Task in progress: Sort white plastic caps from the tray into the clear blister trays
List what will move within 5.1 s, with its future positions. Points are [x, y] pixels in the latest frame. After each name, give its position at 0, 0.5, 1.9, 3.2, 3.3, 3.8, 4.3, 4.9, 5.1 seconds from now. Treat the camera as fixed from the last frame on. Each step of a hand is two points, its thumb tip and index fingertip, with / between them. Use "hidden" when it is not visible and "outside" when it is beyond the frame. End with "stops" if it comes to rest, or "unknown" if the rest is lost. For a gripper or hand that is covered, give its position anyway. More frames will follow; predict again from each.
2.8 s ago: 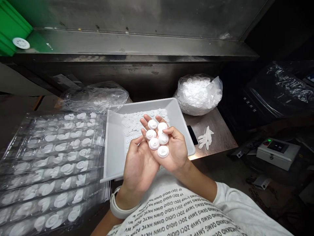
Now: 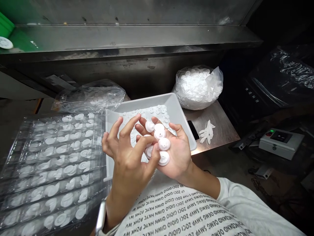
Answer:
handful of white plastic caps: [158, 141] [160, 140] [164, 146] [166, 137] [165, 139] [160, 133] [159, 133] [163, 134] [163, 134]
left hand: [158, 145]/[160, 146] [169, 148]/[165, 149] [143, 146]/[147, 153] [172, 148]/[171, 131] [171, 146]/[164, 124] [166, 145]/[143, 123] [166, 143]/[162, 137] [157, 148]/[155, 136] [137, 134]/[145, 123]
right hand: [168, 124]/[157, 119] [168, 123]/[161, 120] [151, 141]/[156, 146] [165, 121]/[160, 126] [166, 122]/[162, 124] [172, 118]/[161, 115] [171, 117]/[159, 115] [176, 115]/[164, 113] [177, 115]/[164, 113]

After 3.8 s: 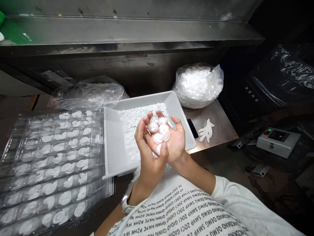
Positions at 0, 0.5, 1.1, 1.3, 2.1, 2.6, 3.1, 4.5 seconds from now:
handful of white plastic caps: [159, 131] [159, 131] [163, 132] [163, 132] [154, 139] [146, 141] [151, 143] [144, 143]
left hand: [166, 143]/[143, 121] [165, 142]/[162, 135] [157, 146]/[155, 135] [136, 132]/[145, 121] [144, 136]/[148, 130] [142, 136]/[146, 129] [147, 136]/[150, 130] [141, 139]/[146, 123]
right hand: [172, 116]/[161, 113] [171, 115]/[159, 113] [177, 113]/[164, 111] [177, 113]/[164, 111] [152, 130]/[157, 130] [146, 129]/[154, 131] [150, 133]/[158, 132] [165, 126]/[161, 129]

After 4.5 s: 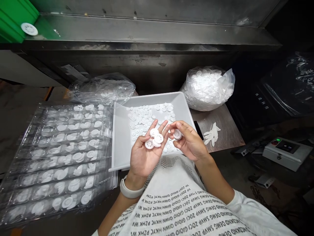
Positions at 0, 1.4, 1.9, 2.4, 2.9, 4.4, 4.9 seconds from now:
handful of white plastic caps: [155, 138] [162, 144] [163, 144] [162, 146] [163, 145] [33, 114] [85, 124]
left hand: [153, 135]/[157, 120] [160, 133]/[164, 128] [160, 134]/[164, 127] [161, 135]/[164, 128] [161, 135]/[164, 128] [34, 103]/[38, 105] [43, 105]/[46, 106]
right hand: [178, 124]/[172, 127] [160, 136]/[160, 136] [161, 135]/[160, 137] [164, 138]/[162, 142] [163, 138]/[162, 139] [177, 125]/[176, 130] [176, 124]/[175, 130]

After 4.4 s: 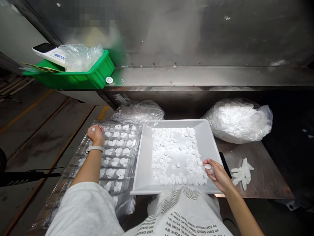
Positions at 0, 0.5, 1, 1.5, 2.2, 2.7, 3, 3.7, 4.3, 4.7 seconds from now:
handful of white plastic caps: [94, 130] [125, 143] [164, 160] [170, 172] [173, 186] [183, 191] [184, 188] [188, 186] [189, 189] [190, 191]
single white plastic cap: [209, 167] [206, 166] [199, 161] [198, 162] hidden hidden hidden hidden hidden hidden
left hand: [97, 122]/[98, 123] [102, 124]/[102, 124] [157, 151]/[161, 149] [171, 163]/[173, 154] [173, 172]/[180, 157] [181, 174]/[190, 163] [182, 175]/[190, 161] [186, 178]/[192, 162] [187, 179]/[192, 163] [185, 181]/[193, 165]
right hand: [207, 159]/[204, 163] [206, 158]/[203, 163] [197, 155]/[193, 159] [191, 164]/[190, 159] [195, 173]/[197, 171] [201, 184]/[193, 183] [200, 195]/[196, 187] [204, 184]/[202, 185] [213, 192]/[214, 188] outside

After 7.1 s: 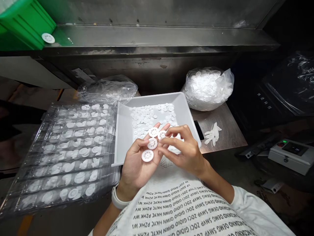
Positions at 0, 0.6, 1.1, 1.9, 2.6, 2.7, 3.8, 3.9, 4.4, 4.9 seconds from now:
handful of white plastic caps: [153, 142] [154, 137] stops
left hand: [153, 140]/[156, 123] [148, 135]/[155, 121] [149, 134]/[156, 121] [149, 133]/[154, 123] [154, 139]/[155, 121] [154, 139]/[155, 121] [152, 138]/[155, 121] stops
right hand: [160, 149]/[159, 144] [164, 151]/[159, 151] [167, 149]/[161, 149] [170, 142]/[166, 140] [161, 152]/[162, 140] [161, 152]/[162, 140] [161, 147]/[163, 138] [161, 146]/[162, 137] [162, 144]/[161, 135] [163, 143]/[160, 137]

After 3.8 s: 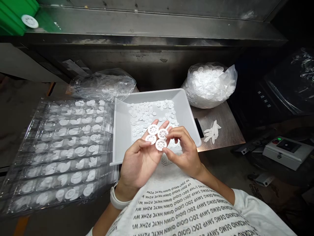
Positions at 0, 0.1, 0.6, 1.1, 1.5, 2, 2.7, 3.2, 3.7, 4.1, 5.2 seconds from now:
handful of white plastic caps: [157, 137] [157, 137] [157, 136] [157, 136] [156, 135] [155, 134] [169, 129] [168, 135] [169, 135] [168, 134] hidden
left hand: [154, 140]/[156, 121] [153, 141]/[156, 121] [153, 140]/[157, 120] [152, 139]/[157, 120] [151, 137]/[157, 121] [150, 136]/[155, 120] [173, 133]/[170, 112] [168, 137]/[145, 111] [146, 129]/[150, 112] [148, 125]/[162, 115] [79, 100]/[87, 102]
right hand: [164, 150]/[166, 140] [164, 149]/[166, 139] [165, 146]/[164, 137] [166, 145]/[163, 138] [168, 144]/[169, 129] [171, 139]/[172, 130] [176, 114]/[157, 109] [187, 113]/[155, 109] [187, 114]/[158, 108] [185, 115]/[158, 108] [157, 145]/[151, 145]

